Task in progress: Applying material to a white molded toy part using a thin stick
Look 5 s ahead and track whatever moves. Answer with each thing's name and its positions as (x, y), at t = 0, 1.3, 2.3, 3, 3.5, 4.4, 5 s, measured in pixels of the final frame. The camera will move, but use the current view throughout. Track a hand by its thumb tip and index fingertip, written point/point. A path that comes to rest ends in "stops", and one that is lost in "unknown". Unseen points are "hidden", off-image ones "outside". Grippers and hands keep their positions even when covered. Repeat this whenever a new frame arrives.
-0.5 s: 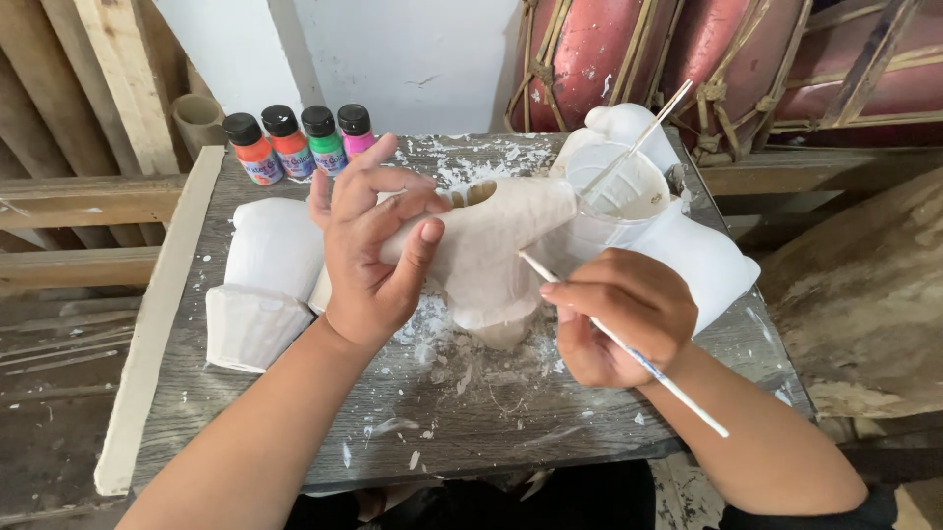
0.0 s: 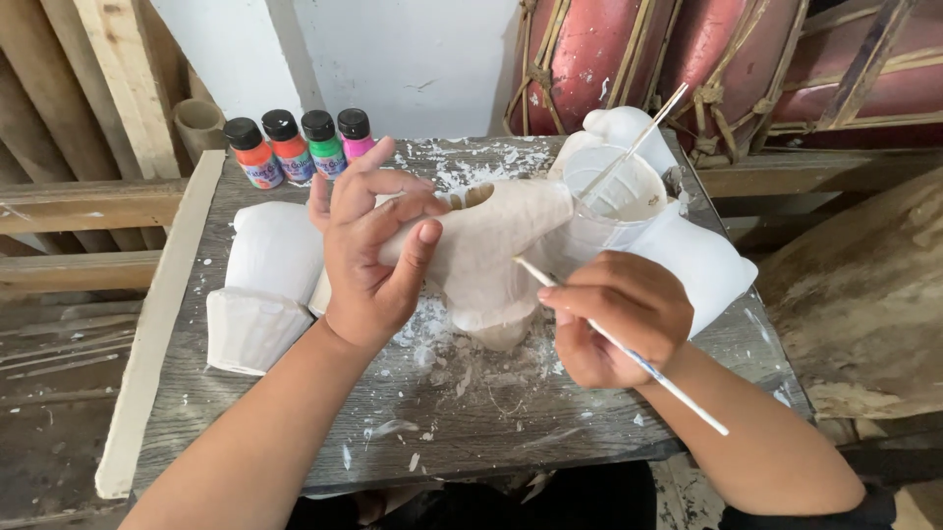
thin white stick: (623, 346) (623, 341) (708, 287) (616, 178) (585, 188) (784, 130) (625, 270)
right hand: (569, 293)/(545, 292) (565, 296)/(547, 287) (634, 235)/(657, 223) (589, 202)/(585, 216) (598, 211)/(591, 213) (739, 115)/(724, 123) (618, 280)/(609, 274)

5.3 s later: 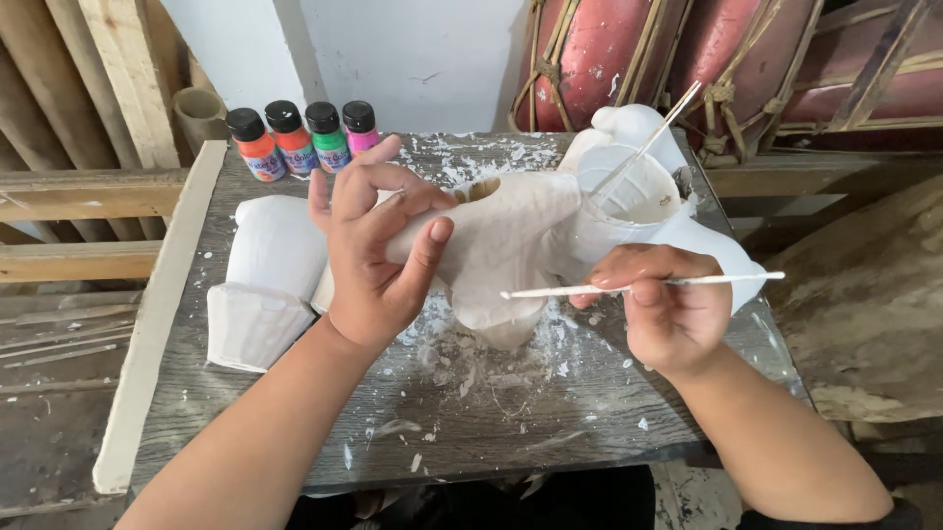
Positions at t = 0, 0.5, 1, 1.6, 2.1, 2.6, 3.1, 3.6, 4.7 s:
thin white stick: (642, 286) (614, 326) (620, 318) (621, 328) (606, 338) (604, 346) (613, 345) (649, 317) (654, 299)
right hand: (637, 289)/(600, 287) (576, 329)/(555, 313) (573, 304)/(558, 294) (572, 314)/(565, 298) (556, 328)/(550, 311) (554, 340)/(548, 316) (563, 340)/(558, 326) (605, 304)/(592, 295) (608, 272)/(597, 263)

